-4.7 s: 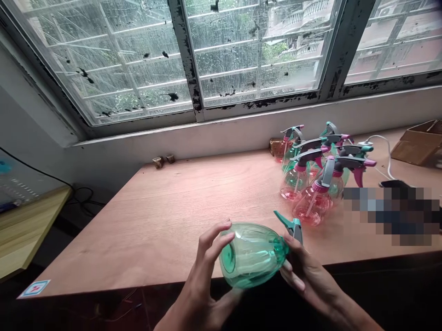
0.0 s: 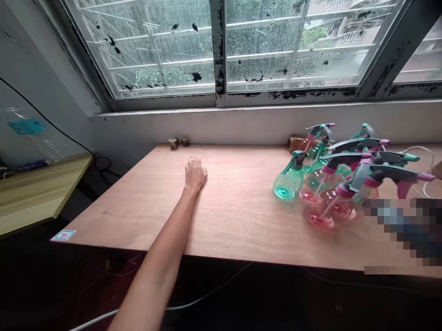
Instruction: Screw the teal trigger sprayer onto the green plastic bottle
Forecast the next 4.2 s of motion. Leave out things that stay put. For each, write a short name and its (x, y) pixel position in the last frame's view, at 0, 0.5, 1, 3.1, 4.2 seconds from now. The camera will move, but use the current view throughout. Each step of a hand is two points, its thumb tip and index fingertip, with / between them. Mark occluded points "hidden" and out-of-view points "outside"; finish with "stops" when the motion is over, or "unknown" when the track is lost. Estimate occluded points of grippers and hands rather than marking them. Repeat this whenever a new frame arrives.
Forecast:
green plastic bottle: (288, 182) (288, 182) (288, 182) (226, 172) (196, 174)
teal trigger sprayer: (298, 159) (298, 159) (298, 159) (249, 178) (280, 156)

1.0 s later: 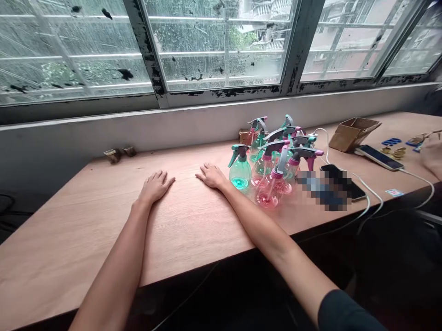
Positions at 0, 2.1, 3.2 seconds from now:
green plastic bottle: (240, 173) (182, 180) (136, 195)
teal trigger sprayer: (240, 151) (205, 182) (204, 163)
right hand: (199, 175)/(199, 168) (202, 162)/(203, 164) (211, 171)/(196, 160)

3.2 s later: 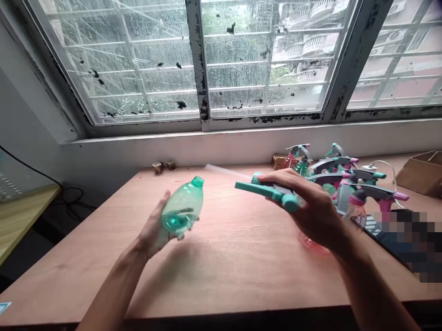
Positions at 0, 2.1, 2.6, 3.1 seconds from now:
teal trigger sprayer: (271, 191) (262, 224) stops
pink plastic bottle: (314, 241) (275, 327) (238, 298) (215, 280)
pink and grey trigger sprayer: (343, 197) (339, 297) (357, 258) (370, 229)
right hand: (266, 198)/(254, 185) (347, 305)/(321, 301) unknown

